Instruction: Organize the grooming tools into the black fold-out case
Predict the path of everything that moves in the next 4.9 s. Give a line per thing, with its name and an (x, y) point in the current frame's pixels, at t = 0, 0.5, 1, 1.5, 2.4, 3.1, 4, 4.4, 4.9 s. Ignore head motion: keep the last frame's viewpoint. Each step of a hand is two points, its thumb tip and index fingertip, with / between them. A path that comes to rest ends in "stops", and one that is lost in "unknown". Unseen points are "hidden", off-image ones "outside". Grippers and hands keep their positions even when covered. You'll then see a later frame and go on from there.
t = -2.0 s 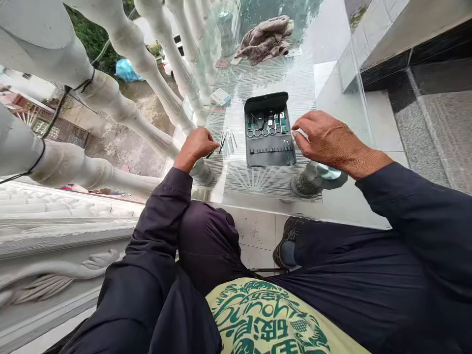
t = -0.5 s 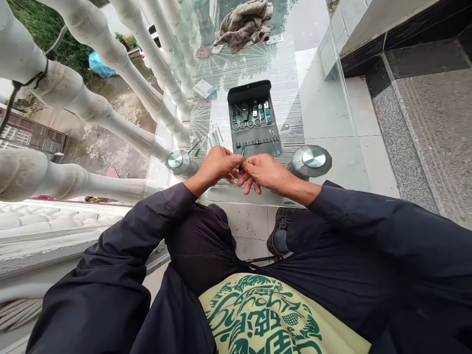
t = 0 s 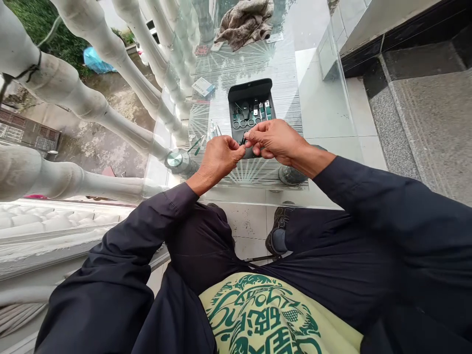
black fold-out grooming case: (252, 114) (254, 121) (255, 122) (255, 122) (254, 122) (255, 122) (253, 125) stops
slim green-handled manicure tool: (243, 141) (242, 131) (241, 132) (237, 132) (240, 134) hidden (241, 146) stops
left hand: (246, 149)/(238, 156) (236, 148)/(232, 150) (237, 157)/(234, 149) (235, 157)/(235, 148) (239, 133)/(235, 137) (237, 156)/(237, 149) (234, 152)/(237, 147) stops
right hand: (237, 136)/(248, 138) (233, 118)/(244, 113) (234, 126)/(238, 124) (237, 124)/(236, 125) (231, 124)/(239, 123) unknown

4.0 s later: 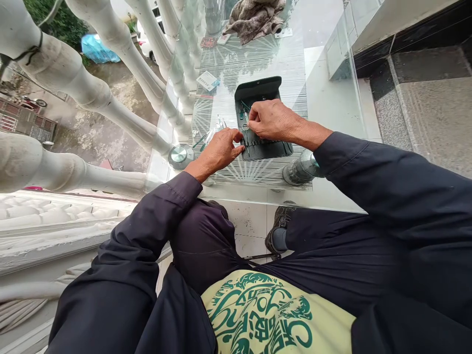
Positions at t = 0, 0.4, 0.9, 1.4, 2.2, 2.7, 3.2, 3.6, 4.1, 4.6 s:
left hand: (239, 149)/(241, 144) (238, 150)/(241, 145) (236, 151)/(241, 145) (239, 149)/(241, 144) (239, 149)/(241, 143) (239, 149)/(241, 143) (239, 148)/(241, 142) (239, 148)/(242, 142) (244, 146)/(249, 134) (263, 157)/(281, 155)
right hand: (246, 128)/(246, 128) (240, 137)/(244, 131) (242, 141)/(244, 138) (285, 127)/(289, 128) (276, 133)/(283, 123) (281, 130)/(287, 130) (278, 129)/(288, 129) (273, 133)/(284, 130) (268, 131)/(281, 128) (272, 122)/(283, 121)

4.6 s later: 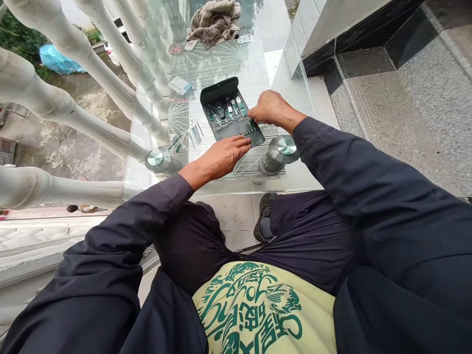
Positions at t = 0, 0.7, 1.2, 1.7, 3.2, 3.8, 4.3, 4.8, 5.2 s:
thin silver metal pick: (253, 128) (242, 110) (249, 132) hidden (261, 114) (251, 105) (252, 109) (250, 117) (250, 120)
left hand: (237, 153)/(253, 150) (256, 107)/(248, 124) (251, 155)/(249, 168) (248, 155)/(253, 162) (233, 139)/(241, 125) (244, 168)/(265, 151) (245, 163)/(256, 144) stops
right hand: (242, 121)/(251, 119) (227, 101)/(234, 106) (250, 129)/(252, 126) (239, 130)/(243, 120) (254, 114)/(259, 103) (244, 112)/(248, 102) (244, 116)/(246, 106) (242, 120)/(241, 112) (250, 124)/(243, 116)

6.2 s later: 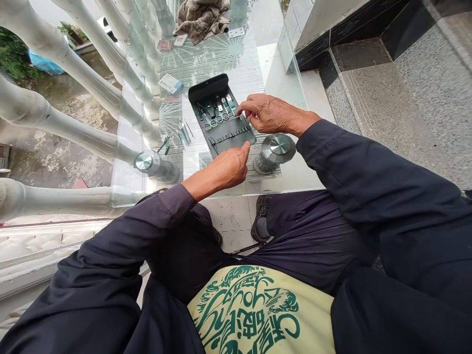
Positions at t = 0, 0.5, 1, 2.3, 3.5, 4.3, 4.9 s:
thin silver metal pick: (243, 124) (244, 125) (244, 127) (241, 119) (243, 127) (244, 131) (245, 134)
left hand: (237, 165)/(248, 144) (240, 168)/(251, 141) (237, 164)/(247, 143) (246, 160)/(251, 153) (246, 157)/(248, 152) (248, 157)/(251, 151) (168, 151)/(170, 151)
right hand: (240, 122)/(234, 121) (244, 122)/(237, 123) (242, 123)/(237, 123) (221, 109)/(230, 107) (236, 127)/(234, 124) (240, 124)/(235, 126) (252, 120)/(246, 125)

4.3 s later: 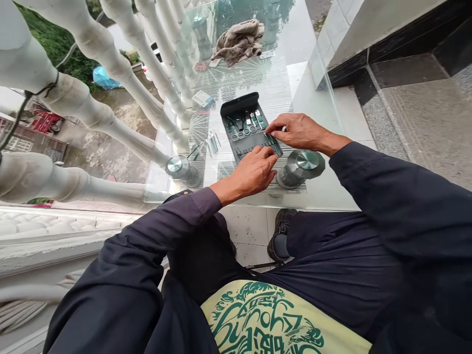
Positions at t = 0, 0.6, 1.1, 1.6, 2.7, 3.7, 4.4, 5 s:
green-handled nail file with shiny blade: hidden hidden hidden (195, 140) (253, 137) (264, 137) (264, 144) (265, 143)
left hand: (273, 168)/(277, 163) (196, 156)/(199, 156) (196, 160)/(201, 155) (196, 154)/(197, 147) (258, 150)/(249, 146) (255, 154)/(263, 155) (264, 168)/(266, 175) (268, 160)/(268, 162)
right hand: (267, 135)/(262, 137) (280, 133)/(273, 137) (279, 135)/(274, 139) (281, 134)/(275, 139) (243, 129)/(255, 125) (253, 129)/(267, 125) (271, 129)/(266, 129) (269, 136)/(261, 137)

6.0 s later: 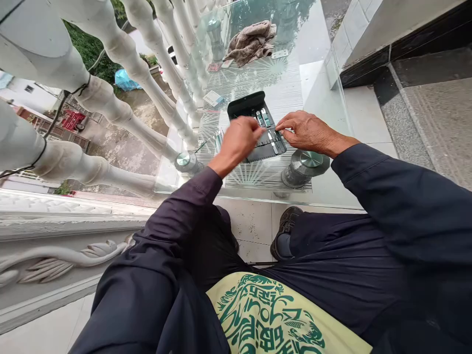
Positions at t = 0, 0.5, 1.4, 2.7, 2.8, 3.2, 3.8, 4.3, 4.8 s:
small dark green manicure tool: hidden (215, 145) (215, 145) (215, 145) (215, 145) (212, 148) (208, 129) (231, 126) (258, 122)
left hand: (258, 132)/(255, 139) (215, 141)/(211, 134) (217, 128)/(213, 118) (215, 143)/(215, 133) (214, 144)/(216, 132) (217, 143)/(217, 134) (215, 136)/(214, 129) (234, 124)/(228, 122) (258, 125)/(255, 112)
right hand: (275, 133)/(265, 134) (277, 137)/(265, 134) (281, 134)/(270, 134) (274, 136)/(264, 133) (274, 138)/(266, 135) (276, 139)/(266, 135) (281, 133)/(277, 133) (283, 132)/(281, 136) unknown

